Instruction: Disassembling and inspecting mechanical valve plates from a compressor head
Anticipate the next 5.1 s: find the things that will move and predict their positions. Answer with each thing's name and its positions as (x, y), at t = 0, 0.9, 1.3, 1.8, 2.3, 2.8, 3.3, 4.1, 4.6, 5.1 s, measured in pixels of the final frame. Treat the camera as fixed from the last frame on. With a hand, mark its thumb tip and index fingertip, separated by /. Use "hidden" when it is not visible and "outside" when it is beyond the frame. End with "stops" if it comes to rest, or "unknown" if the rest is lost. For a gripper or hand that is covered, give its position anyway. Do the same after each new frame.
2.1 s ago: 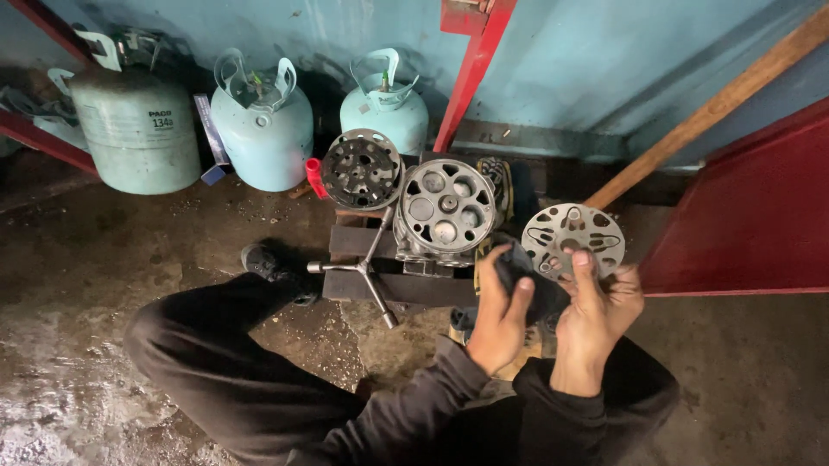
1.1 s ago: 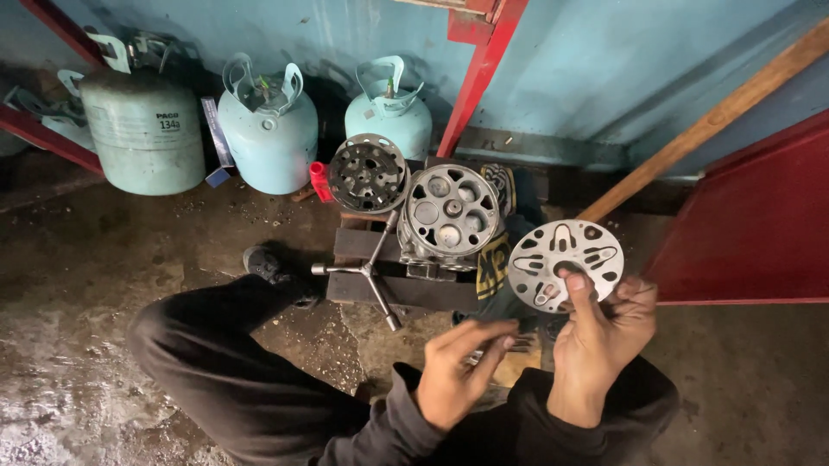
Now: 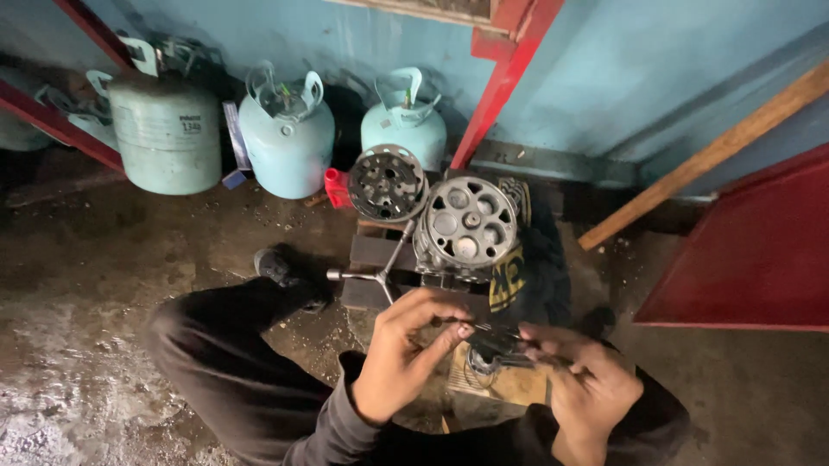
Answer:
thin silver reed valve plate: (492, 340) (465, 281) (463, 276) (465, 280) (466, 282) (467, 282) (459, 298) (455, 324) (455, 349) (459, 339)
left hand: (469, 330)/(467, 315) (427, 293)/(437, 273) (425, 288)/(435, 262) (420, 287)/(435, 263) (413, 292)/(428, 258) (415, 291)/(430, 261) (407, 304)/(424, 278) (412, 324)/(420, 306) (406, 359)/(428, 328) (412, 353)/(429, 327)
right hand: (531, 347)/(544, 338) (516, 312)/(533, 271) (511, 303)/(524, 267) (510, 308)/(523, 275) (510, 311)/(527, 277) (510, 312)/(524, 278) (497, 325)/(502, 292) (490, 353)/(489, 317) (487, 376)/(481, 339) (495, 367)/(492, 328)

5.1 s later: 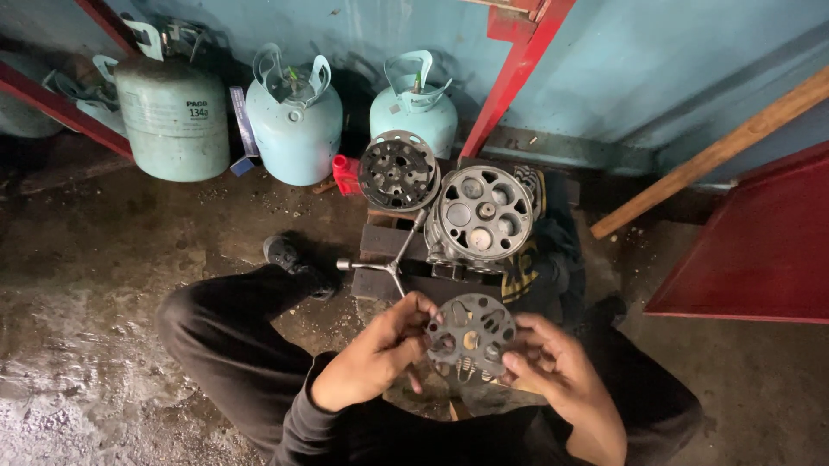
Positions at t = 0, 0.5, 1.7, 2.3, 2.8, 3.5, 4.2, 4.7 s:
thin silver reed valve plate: (471, 337) (476, 296) (483, 287) (480, 275) (482, 275) (475, 277) (485, 275) (487, 273)
left hand: (424, 350)/(441, 323) (437, 320)/(439, 295) (448, 320)/(442, 294) (445, 310)/(441, 285) (447, 314)/(444, 284) (456, 323)/(438, 297) (474, 330)/(456, 303) (473, 327)/(453, 300)
right hand: (508, 365)/(504, 326) (508, 350)/(503, 321) (509, 332)/(509, 320) (512, 327)/(512, 309) (504, 326)/(503, 315) (506, 324)/(505, 308) (502, 326)/(498, 314) (501, 324)/(496, 310)

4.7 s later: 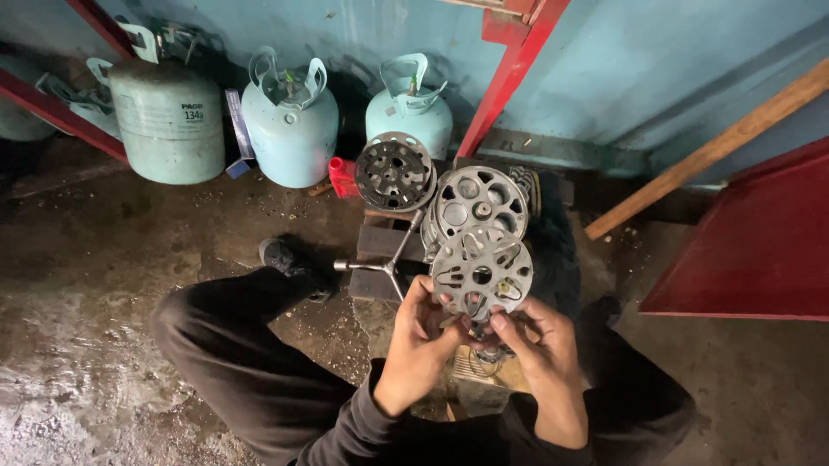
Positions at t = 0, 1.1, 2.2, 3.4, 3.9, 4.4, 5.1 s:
thin silver reed valve plate: (482, 274) (484, 254) (500, 241) (493, 243) (493, 242) (510, 189) (491, 214)
left hand: (468, 328)/(448, 301) (472, 312)/(450, 289) (456, 264)/(458, 252) (434, 226)/(442, 216) (440, 233)/(445, 223) (448, 188)/(451, 173) (438, 213)/(451, 188)
right hand: (497, 325)/(491, 311) (494, 312)/(494, 297) (528, 273)/(528, 270) (533, 270)/(535, 261) (537, 269)/(537, 258) (559, 220)/(562, 200) (529, 231)/(534, 204)

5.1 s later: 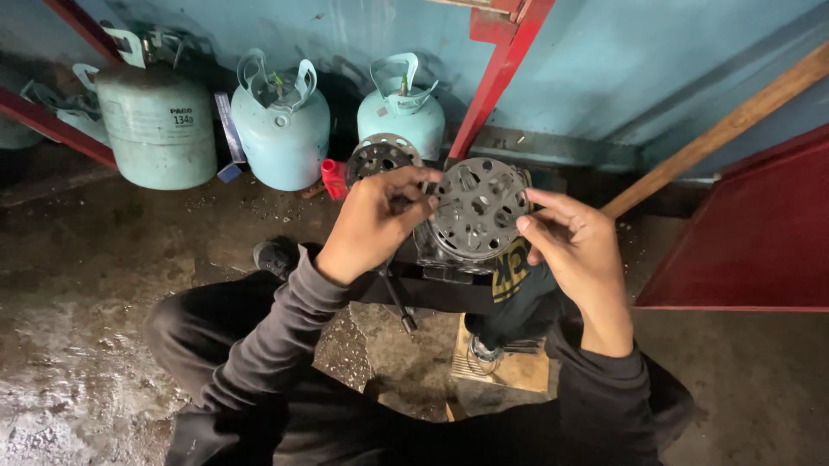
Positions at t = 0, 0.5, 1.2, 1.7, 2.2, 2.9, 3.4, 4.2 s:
thin silver reed valve plate: (481, 206) (477, 207) (484, 201) (498, 193) (488, 202) (486, 205) (491, 196) (482, 201)
left hand: (428, 205)/(441, 180) (430, 208)/(442, 181) (430, 200)/(443, 175) (453, 196)/(456, 169) (477, 206)/(491, 183) (439, 186)/(471, 183) (441, 214)/(453, 175) (440, 191)/(446, 168)
right hand: (519, 222)/(524, 195) (517, 223)/(521, 197) (532, 223)/(530, 203) (545, 218)/(549, 204) (481, 233)/(488, 218) (536, 209)/(527, 208) (541, 205)/(540, 202) (535, 206)/(531, 209)

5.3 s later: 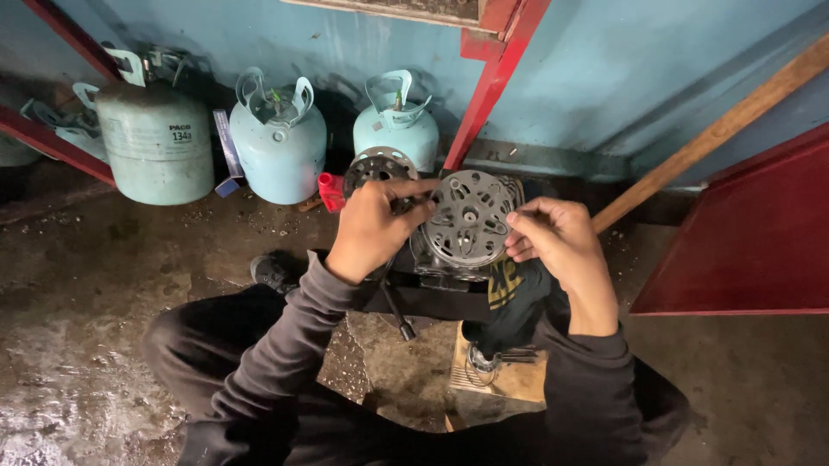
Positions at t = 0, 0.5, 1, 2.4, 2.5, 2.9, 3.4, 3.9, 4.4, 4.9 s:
left hand: (432, 211)/(439, 187) (430, 213)/(438, 191) (429, 216)/(434, 187) (435, 242)/(437, 193) (436, 242)/(437, 193) (447, 246)/(450, 191) (457, 249)/(457, 194) (456, 241)/(455, 187) (502, 356)/(501, 353) (521, 346)/(506, 358)
right hand: (510, 216)/(512, 221) (509, 222)/(509, 223) (507, 222)/(508, 224) (498, 246)/(507, 220) (495, 252)/(506, 218) (486, 257)/(494, 212) (480, 252)/(480, 220) (507, 277)/(509, 272) (652, 318)/(633, 332) (611, 301)/(592, 320)

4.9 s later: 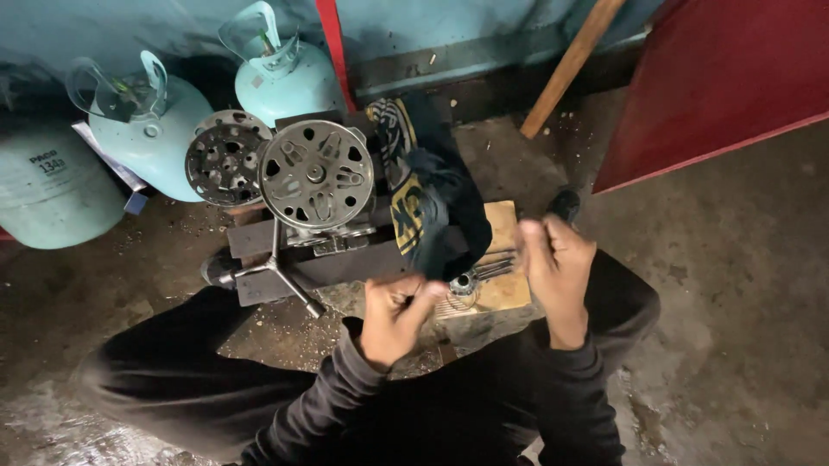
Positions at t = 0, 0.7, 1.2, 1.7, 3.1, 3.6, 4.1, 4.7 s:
black perforated gasket plate: (228, 164) (228, 164) (228, 164) (228, 164) (251, 256) (291, 254) (299, 252) (299, 252)
left hand: (447, 288)/(438, 303) (409, 287)/(399, 261) (191, 201)/(181, 196) (231, 175)/(226, 183) (209, 263)/(221, 267) (256, 258)/(254, 271) (239, 257)/(237, 254) (234, 141)/(229, 140)
right hand: (528, 213)/(515, 239) (536, 221)/(523, 240) (472, 213)/(469, 223) (421, 235)/(434, 216) (429, 242)/(438, 215) (429, 244)/(439, 216) (429, 243)/(439, 216) (429, 237)/(443, 212)

